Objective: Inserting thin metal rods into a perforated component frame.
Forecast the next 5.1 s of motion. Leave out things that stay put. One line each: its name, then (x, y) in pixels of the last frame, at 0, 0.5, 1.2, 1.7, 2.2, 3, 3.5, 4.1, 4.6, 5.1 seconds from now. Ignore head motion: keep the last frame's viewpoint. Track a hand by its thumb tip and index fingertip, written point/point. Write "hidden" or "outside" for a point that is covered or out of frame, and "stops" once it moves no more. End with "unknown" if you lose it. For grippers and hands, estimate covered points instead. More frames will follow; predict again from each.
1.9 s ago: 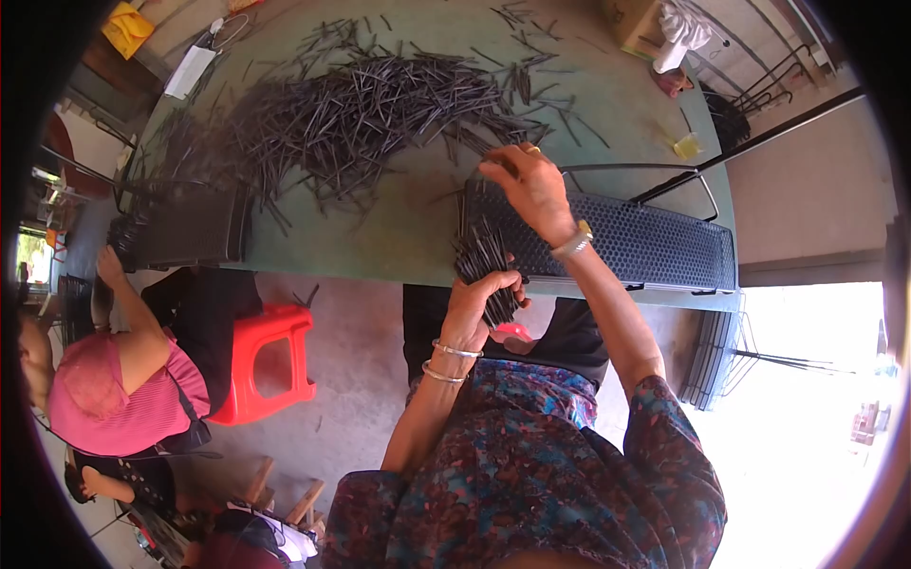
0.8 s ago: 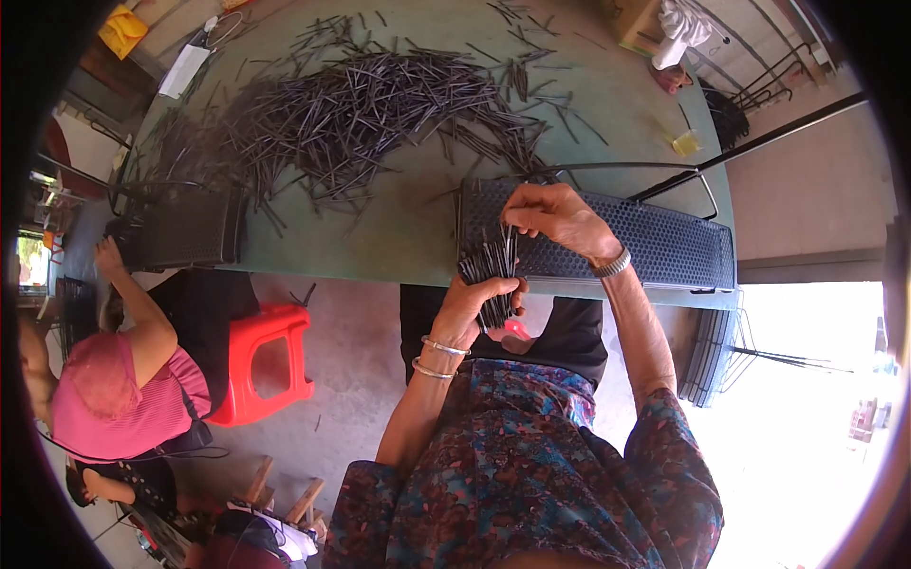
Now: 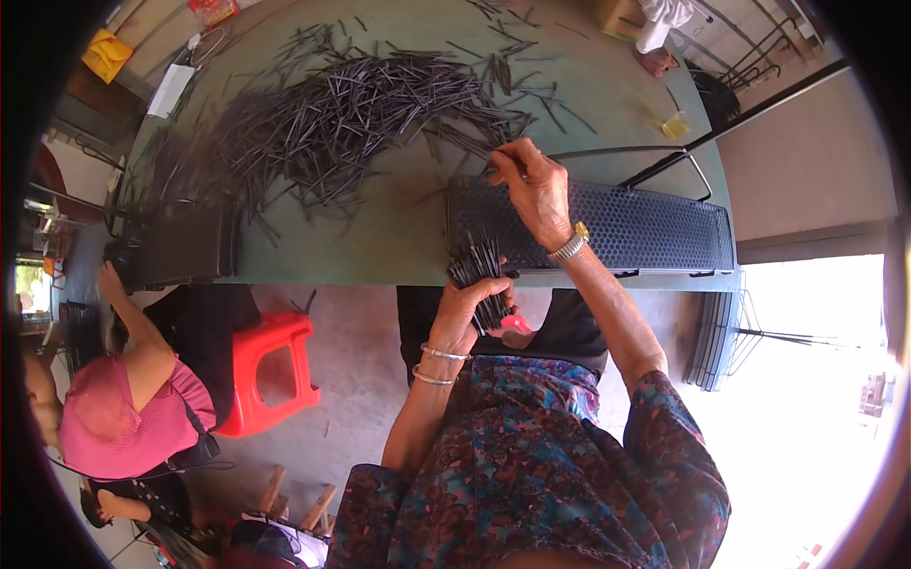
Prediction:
bundle of thin dark metal rods: (481, 280) (482, 283) (496, 312) (490, 250) (498, 250) (496, 277) (484, 273) (480, 269) (479, 270) (478, 277)
small pinch of dark metal rods: hidden hidden hidden hidden hidden hidden hidden (501, 245) (499, 245) (515, 188)
left hand: (502, 280)/(500, 262) (504, 287)/(501, 268) (482, 272)/(498, 258) (470, 270)/(496, 252) (474, 267)/(509, 255) (526, 280)/(524, 266) (510, 269)/(511, 259) (507, 267)/(504, 260) stops
right hand: (499, 157)/(503, 155) (489, 168)/(491, 165) (410, 252)/(426, 235) (393, 280)/(409, 263) (393, 286)/(418, 267) (522, 245)/(522, 240) (515, 228)/(509, 229) (505, 222)/(503, 222) (503, 222)/(498, 220) (531, 170)/(526, 168)

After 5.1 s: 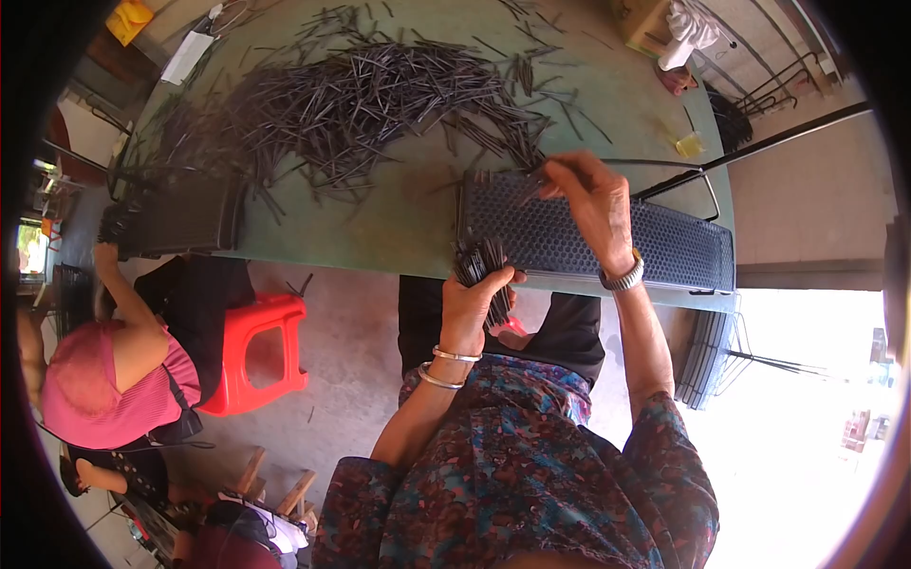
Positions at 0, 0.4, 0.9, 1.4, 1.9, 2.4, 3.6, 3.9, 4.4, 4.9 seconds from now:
bundle of thin dark metal rods: (485, 273) (494, 287) (498, 292) (493, 291) (489, 284) (487, 269) (498, 262) (498, 257) (502, 267) (504, 273)
small pinch of dark metal rods: (532, 188) (519, 167) (519, 168) (515, 165) (515, 166) (511, 158) hidden hidden hidden hidden
small pinch of dark metal rods: hidden hidden hidden hidden hidden hidden hidden (522, 235) (551, 164) (540, 160)
left hand: (510, 266)/(508, 261) (512, 274)/(513, 267) (516, 281)/(520, 275) (511, 281)/(513, 278) (506, 273)/(508, 268) (507, 259)/(510, 260) (523, 255)/(526, 250) (522, 252)/(525, 245) (518, 250)/(523, 248) (523, 260)/(525, 261)
right hand: (550, 172)/(545, 169) (538, 150)/(537, 146) (537, 154)/(536, 150) (534, 155)/(530, 150) (532, 157)/(528, 153) (522, 155)/(520, 150) (524, 235)/(520, 234) (531, 225)/(525, 228) (575, 156)/(573, 153) (561, 150)/(562, 146)

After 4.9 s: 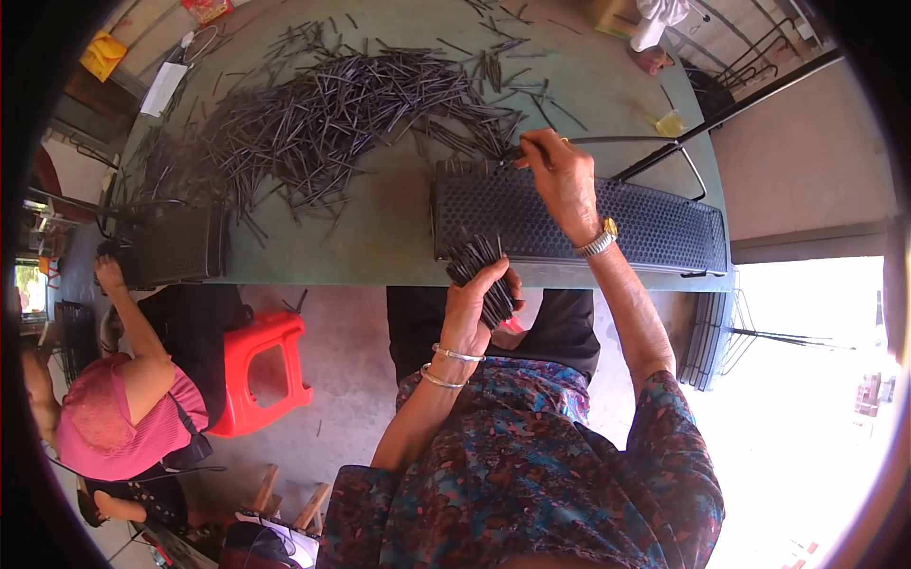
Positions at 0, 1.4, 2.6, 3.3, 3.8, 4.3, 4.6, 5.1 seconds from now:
small pinch of dark metal rods: (508, 158) (488, 161) hidden hidden hidden hidden hidden hidden
small pinch of dark metal rods: hidden hidden hidden (541, 204) (522, 160) (519, 160) (512, 156) (506, 160)
left hand: (500, 261)/(504, 261) (500, 262)/(508, 267) (510, 249)/(514, 252) (484, 240)/(500, 234) (468, 250)/(487, 239) (489, 261)/(505, 254) (504, 268)/(517, 260) (500, 264)/(511, 258)
right hand: (529, 144)/(529, 140) (496, 153)/(496, 147) (525, 224)/(515, 215) (570, 179)/(569, 176) (545, 150)/(554, 149) (535, 146)/(541, 143) (527, 143)/(532, 140) (523, 157)/(523, 151)

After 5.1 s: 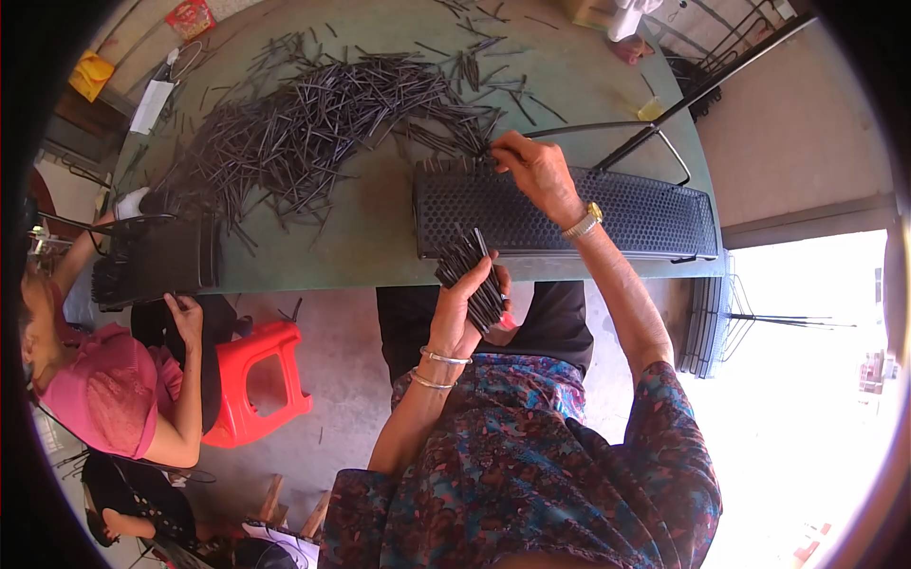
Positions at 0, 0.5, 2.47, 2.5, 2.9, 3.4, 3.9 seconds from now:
left hand: (482, 259)/(494, 253) (489, 252)/(499, 254) (500, 258)/(511, 251) (501, 257)/(512, 251) (499, 257)/(508, 257) (499, 258)/(505, 262) (504, 250)/(509, 257)
right hand: (500, 152)/(500, 147) (508, 155)/(508, 148) (542, 144)/(544, 143) (540, 145)/(543, 144) (519, 156)/(519, 147) (520, 148)/(522, 143) (524, 148)/(531, 149)

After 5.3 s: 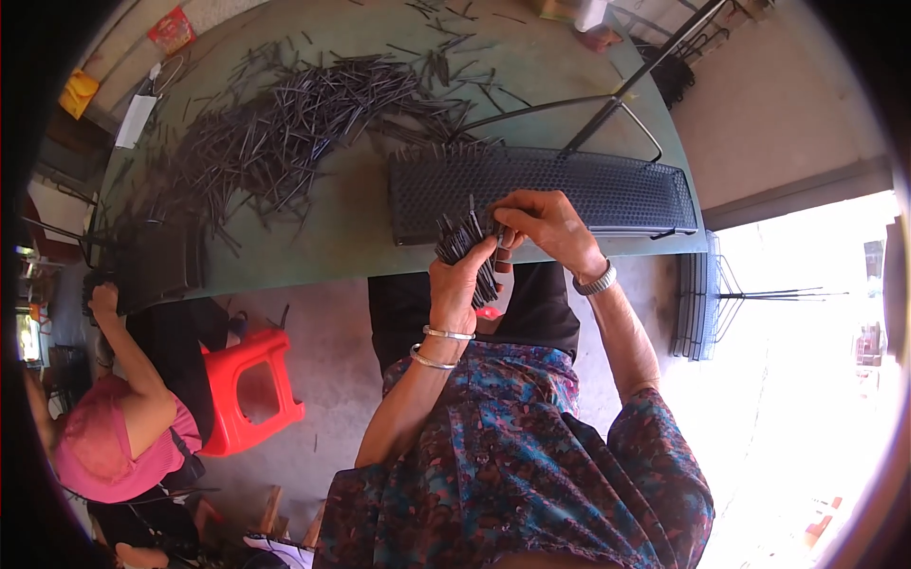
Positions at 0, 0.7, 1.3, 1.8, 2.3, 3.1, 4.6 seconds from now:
bundle of thin dark metal rods: (467, 250) (474, 252) (489, 264) (484, 265) (474, 265) (475, 260) (480, 256)
small pinch of dark metal rods: hidden (491, 221) (517, 139) (505, 141) (502, 136) (503, 142) (501, 149)
right hand: (503, 214)/(494, 214) (506, 216)/(498, 215) (538, 128)/(534, 125) (524, 126)/(522, 122) (519, 126)/(515, 119) (514, 134)/(510, 128) (508, 142)/(509, 132)

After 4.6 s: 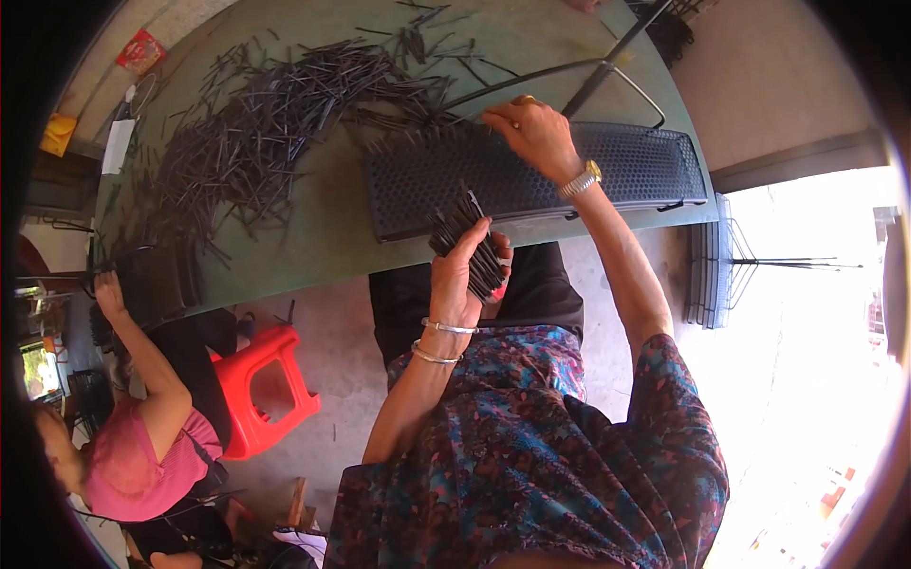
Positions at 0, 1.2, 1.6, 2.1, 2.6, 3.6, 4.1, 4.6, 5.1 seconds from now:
bundle of thin dark metal rods: (468, 246) (470, 245) (482, 250) (479, 247) (481, 246) (482, 242) (481, 244) (488, 244) (493, 252)
thin dark metal rod: hidden (509, 176) (502, 120) (502, 123) hidden hidden hidden hidden hidden
small pinch of dark metal rods: hidden hidden hidden hidden hidden (506, 218) (516, 217) (515, 212) (526, 118)
left hand: (479, 223)/(487, 222) (484, 217)/(491, 218) (493, 225)/(503, 221) (491, 224)/(498, 219) (496, 219)/(504, 215) (501, 218)/(511, 218) (500, 222)/(508, 222) (510, 225)/(516, 230) (505, 229)/(512, 226)
right hand: (489, 118)/(490, 107) (529, 144)/(521, 141) (527, 103)/(522, 99) (514, 119)/(510, 109) (495, 200)/(496, 193) (510, 202)/(514, 202) (526, 182)/(526, 185) (522, 191)/(519, 191) (552, 105)/(554, 105)

